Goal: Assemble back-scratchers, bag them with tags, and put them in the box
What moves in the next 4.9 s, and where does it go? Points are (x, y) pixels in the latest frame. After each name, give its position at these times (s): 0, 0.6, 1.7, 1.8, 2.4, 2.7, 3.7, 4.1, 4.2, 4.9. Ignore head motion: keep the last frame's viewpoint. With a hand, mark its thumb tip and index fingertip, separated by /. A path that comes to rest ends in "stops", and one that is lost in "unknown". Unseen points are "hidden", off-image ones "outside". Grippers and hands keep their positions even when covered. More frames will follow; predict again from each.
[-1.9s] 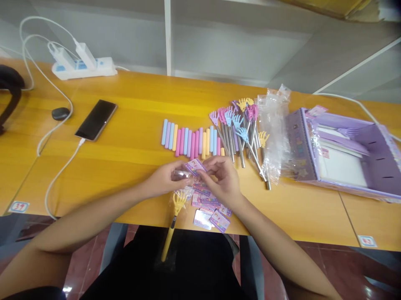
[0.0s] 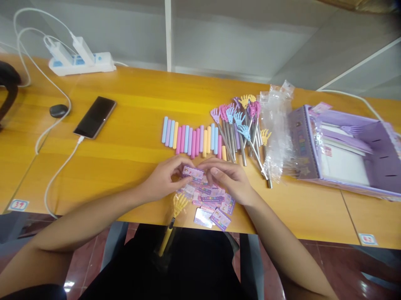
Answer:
bagged yellow back-scratcher: (172, 223) (172, 223) (181, 216) (181, 214) (183, 215) (182, 222) (201, 168) outside (386, 127) (321, 150)
pink and purple tag: (193, 173) (190, 179) (192, 167) (192, 166) (192, 167) (198, 178) (163, 124) outside outside (319, 106)
left hand: (192, 179)/(194, 170) (193, 183)/(196, 178) (196, 184)/(195, 173) (194, 179)/(195, 172) (190, 166)/(189, 173) (196, 197)/(194, 185) (175, 155)/(174, 148) (174, 154)/(179, 153) (174, 155)/(180, 153) (178, 155)/(182, 156)
right hand: (211, 169)/(198, 169) (206, 171)/(196, 166) (201, 178)/(189, 169) (201, 179)/(188, 169) (205, 178)/(197, 175) (217, 170)/(213, 172) (211, 178)/(214, 181) (380, 138)/(385, 143) (359, 141)/(363, 147) (314, 154)/(320, 159)

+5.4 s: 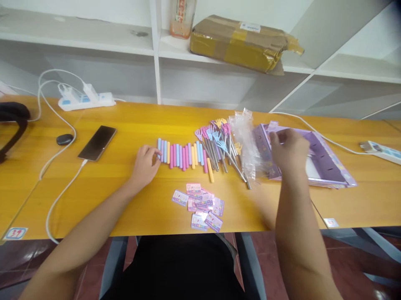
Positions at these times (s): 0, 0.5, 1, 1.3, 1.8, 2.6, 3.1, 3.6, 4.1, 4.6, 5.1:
light blue handle grip: (159, 148) (156, 152) (153, 151) (176, 174) (180, 174) (181, 173) (179, 171) (181, 175) (187, 179) stops
telescopic rod with blue claw: (233, 163) (229, 157) (235, 154) (243, 147) (225, 154) (227, 157) (222, 163) (215, 167) (211, 173) (211, 170) (212, 173)
left hand: (158, 158)/(161, 155) (155, 160)/(152, 155) (153, 161)/(153, 163) (173, 180)/(169, 183) (178, 177)/(174, 181) (177, 176)/(176, 177) (173, 171)/(175, 169) (177, 176)/(178, 173) (183, 182)/(184, 180) (182, 181)/(181, 178) (184, 184)/(184, 180)
right hand: (270, 135)/(273, 140) (226, 155)/(233, 160) (227, 153)/(232, 158) (242, 144)/(244, 154) (226, 151)/(230, 158) (228, 155)/(234, 159) (224, 162)/(231, 164) (212, 169)/(220, 169) (201, 175)/(210, 174) (216, 161)/(205, 172) (218, 165)/(193, 172)

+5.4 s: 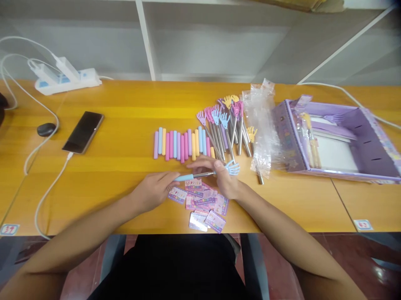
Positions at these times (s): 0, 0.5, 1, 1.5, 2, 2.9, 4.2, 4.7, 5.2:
light blue handle grip: (183, 178) (184, 180) (173, 168) (168, 197) (131, 192) (72, 186) hidden (166, 180) (93, 180)
telescopic rod with blue claw: (212, 173) (212, 175) (206, 156) (209, 190) (194, 189) (210, 172) (189, 175) (191, 177) (211, 169)
left hand: (179, 184)/(181, 177) (180, 185)/(184, 178) (166, 174)/(165, 180) (156, 202)/(150, 206) (175, 192)/(178, 188) (83, 186)/(91, 174) (172, 179)/(173, 171) (169, 183)/(174, 174) (88, 182)/(100, 175)
right hand: (216, 161)/(188, 168) (214, 163)/(186, 170) (221, 161)/(225, 160) (231, 192)/(214, 191) (214, 193)/(204, 194) (323, 165)/(318, 170) (200, 173)/(198, 178) (204, 177)/(201, 182) unknown

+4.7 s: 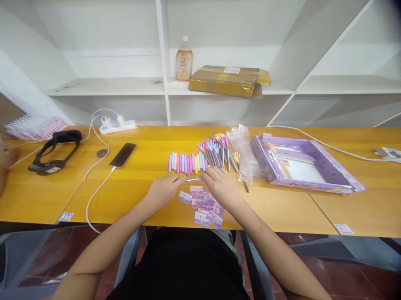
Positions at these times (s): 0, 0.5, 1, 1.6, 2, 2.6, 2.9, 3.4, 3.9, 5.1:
light blue handle grip: (180, 181) (134, 179) (133, 175) (187, 182) (185, 183) (178, 185) (137, 175) (138, 177) (168, 172) (177, 167)
telescopic rod with blue claw: (196, 179) (210, 177) (211, 176) (203, 180) (200, 183) (198, 185) (209, 177) (210, 180) (211, 169) (189, 156)
left hand: (181, 183)/(184, 179) (132, 180)/(138, 177) (135, 177)/(135, 175) (185, 183)/(181, 183) (188, 184)/(183, 186) (178, 186)/(171, 186) (140, 175)/(131, 179) (141, 179)/(133, 182) (170, 174)/(163, 175) (178, 170)/(178, 163)

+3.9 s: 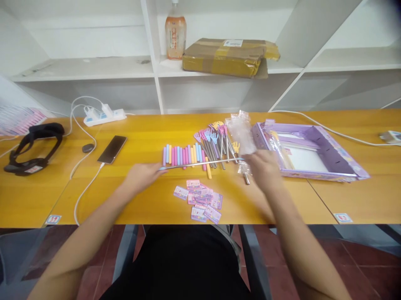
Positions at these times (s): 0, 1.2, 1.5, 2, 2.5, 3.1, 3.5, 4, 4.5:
light blue handle grip: (161, 168) (172, 161) (170, 161) (175, 162) (179, 171) (188, 168) (198, 154) hidden hidden
telescopic rod with blue claw: (208, 163) (184, 149) (182, 148) (187, 147) (192, 153) (200, 155) (219, 144) (190, 161) (188, 163)
clear plastic bag: hidden (245, 143) (247, 141) (237, 117) (172, 143) (190, 176) (168, 154) (157, 149) (160, 150)
left hand: (164, 170)/(157, 171) (172, 164)/(173, 157) (172, 163)/(172, 158) (177, 162)/(180, 164) (190, 174)/(190, 171) (193, 182)/(192, 185) (179, 161)/(178, 167) (164, 147)/(165, 155) (170, 151)/(171, 156)
right hand: (245, 160)/(240, 163) (243, 144)/(257, 144) (248, 144)/(257, 140) (237, 134)/(234, 133) (194, 164)/(191, 167) (188, 168)/(189, 168) (209, 149)/(207, 148) (197, 164)/(190, 169) (195, 166)/(188, 167)

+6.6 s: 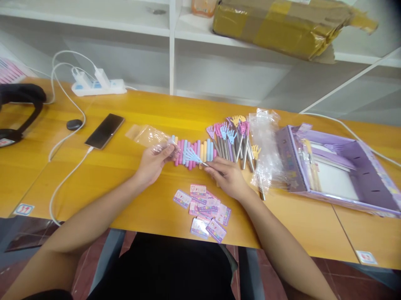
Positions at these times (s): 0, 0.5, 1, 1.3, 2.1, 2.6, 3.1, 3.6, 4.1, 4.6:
light blue handle grip: hidden hidden hidden hidden (205, 155) (196, 165) (197, 168) (184, 171) (179, 159) (180, 159)
telescopic rod with blue claw: (202, 162) (199, 164) (200, 165) (198, 167) (175, 143) (163, 149) (165, 152) (161, 148) (164, 134) (167, 135)
clear plastic bag: (154, 138) (155, 142) (158, 142) (161, 143) (143, 133) (149, 141) (153, 144) (163, 150) (166, 139) (169, 141)
left hand: (175, 146)/(175, 149) (177, 150)/(177, 153) (180, 151)/(179, 154) (182, 155)/(182, 157) (164, 137)/(162, 142) (179, 153)/(180, 155) (185, 160)/(186, 162) (200, 181)/(198, 183) (192, 170)/(191, 167) (191, 167)/(190, 161)
right hand: (207, 168)/(201, 168) (205, 170)/(201, 173) (205, 172)/(205, 179) (203, 173)/(201, 179) (214, 161)/(210, 159) (204, 174)/(207, 171) (203, 178)/(211, 173) (195, 187)/(194, 177) (201, 182)/(193, 178) (200, 185)/(195, 183)

